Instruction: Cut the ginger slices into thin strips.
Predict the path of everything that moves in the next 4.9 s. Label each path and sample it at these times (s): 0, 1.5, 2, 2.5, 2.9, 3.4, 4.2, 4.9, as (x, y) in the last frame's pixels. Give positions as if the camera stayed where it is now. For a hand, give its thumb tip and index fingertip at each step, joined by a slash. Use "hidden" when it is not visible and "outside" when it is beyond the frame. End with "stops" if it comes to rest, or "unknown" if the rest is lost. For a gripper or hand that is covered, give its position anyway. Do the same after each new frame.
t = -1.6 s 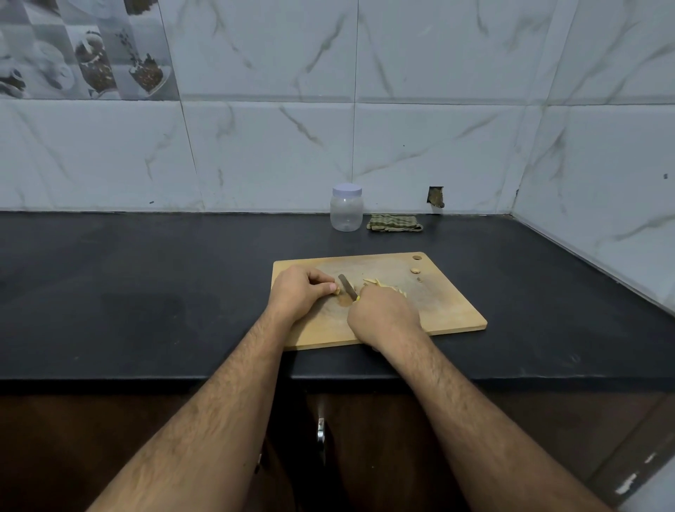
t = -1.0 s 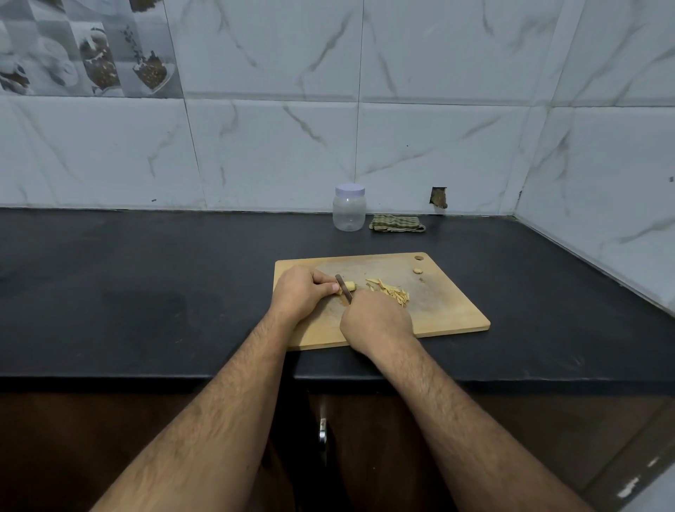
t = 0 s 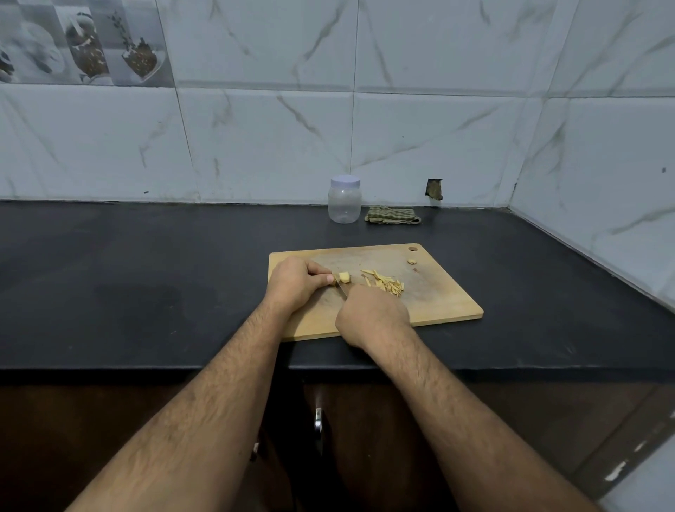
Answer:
right hand: (352, 306)/(350, 301) (352, 302)/(348, 296) (351, 301)/(346, 297) (354, 295)/(347, 292) (347, 293)/(346, 290) (360, 314)/(356, 307) (352, 301)/(350, 299) (352, 301)/(349, 300)

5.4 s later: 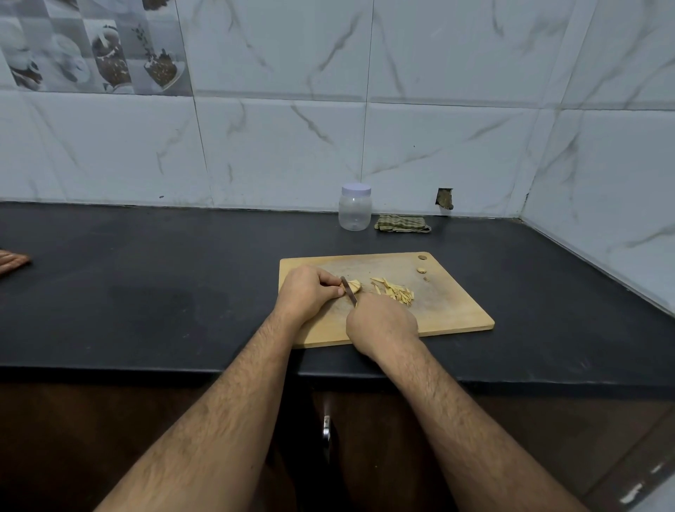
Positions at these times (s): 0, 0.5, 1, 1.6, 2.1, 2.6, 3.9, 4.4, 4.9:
right hand: (360, 308)/(359, 309) (362, 308)/(359, 307) (360, 310)/(357, 306) (361, 309)/(359, 309) (361, 307)/(359, 306) (360, 306)/(359, 303) (370, 323)/(367, 318) (371, 324)/(368, 322) (363, 311)/(362, 315)

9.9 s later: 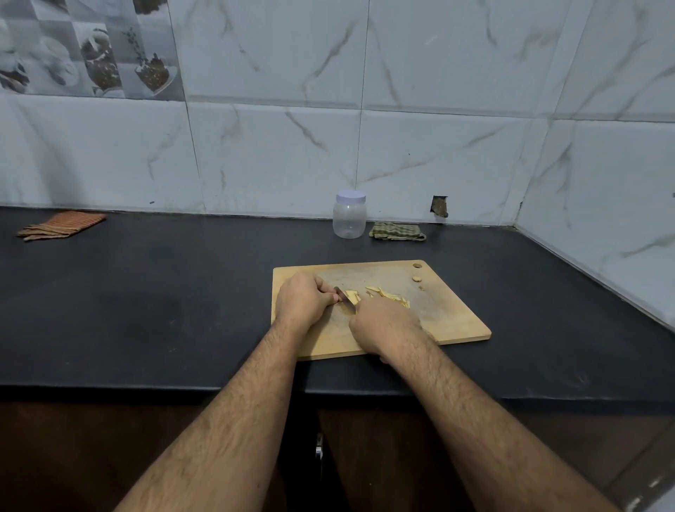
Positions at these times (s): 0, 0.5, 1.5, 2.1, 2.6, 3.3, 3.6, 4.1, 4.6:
small knife with yellow handle: (350, 304) (349, 304) (355, 316) (355, 315) (377, 312) (358, 311) (375, 306) (374, 308) (368, 312)
piece of peeled ginger: (351, 297) (350, 296) (352, 298) (352, 297) (351, 298) (333, 301) (347, 296) hidden hidden
left hand: (335, 293)/(335, 296) (335, 293)/(335, 296) (336, 293)/(339, 293) (330, 292)/(333, 294) (331, 287)/(336, 282) (321, 287)/(330, 280) (343, 295)/(344, 292) (359, 288)/(350, 277) (353, 288)/(349, 295)
right hand: (363, 315)/(362, 319) (359, 313)/(362, 318) (368, 336)/(369, 330) (369, 337)/(370, 331) (390, 330)/(391, 338) (368, 331)/(371, 339) (384, 321)/(385, 335) (382, 328)/(383, 340) (379, 330)/(378, 338)

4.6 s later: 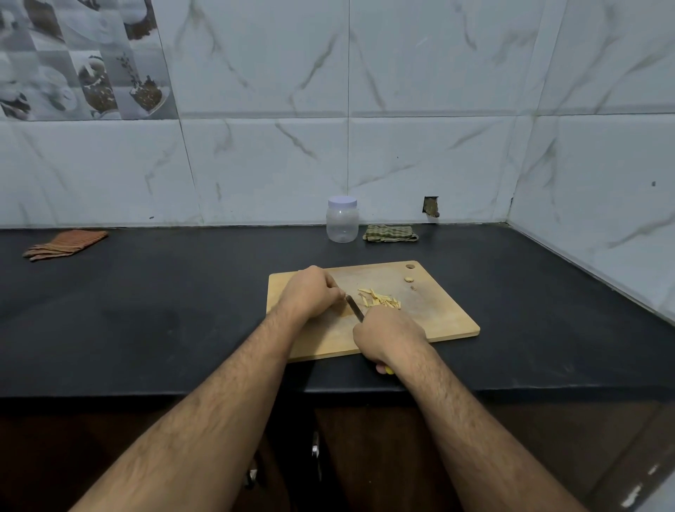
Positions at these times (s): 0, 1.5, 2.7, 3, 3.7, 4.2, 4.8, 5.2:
right hand: (368, 329)/(368, 337) (365, 317)/(365, 324) (365, 326)/(361, 323) (372, 339)/(368, 332) (366, 325)/(365, 330) (365, 328)/(362, 328) (363, 333)/(361, 331) (373, 344)/(372, 342)

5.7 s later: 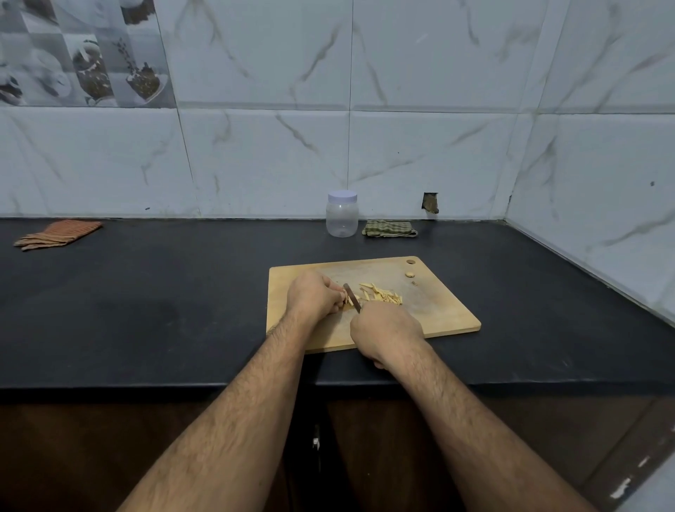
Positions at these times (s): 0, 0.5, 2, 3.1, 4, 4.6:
small knife with yellow handle: (355, 303) (355, 303) (353, 309) (352, 307) (346, 302) (355, 319)
right hand: (366, 322)/(363, 330) (365, 325)/(363, 330) (364, 327)/(366, 337) (362, 329)/(362, 337) (360, 330)/(361, 330) (367, 346)/(368, 345)

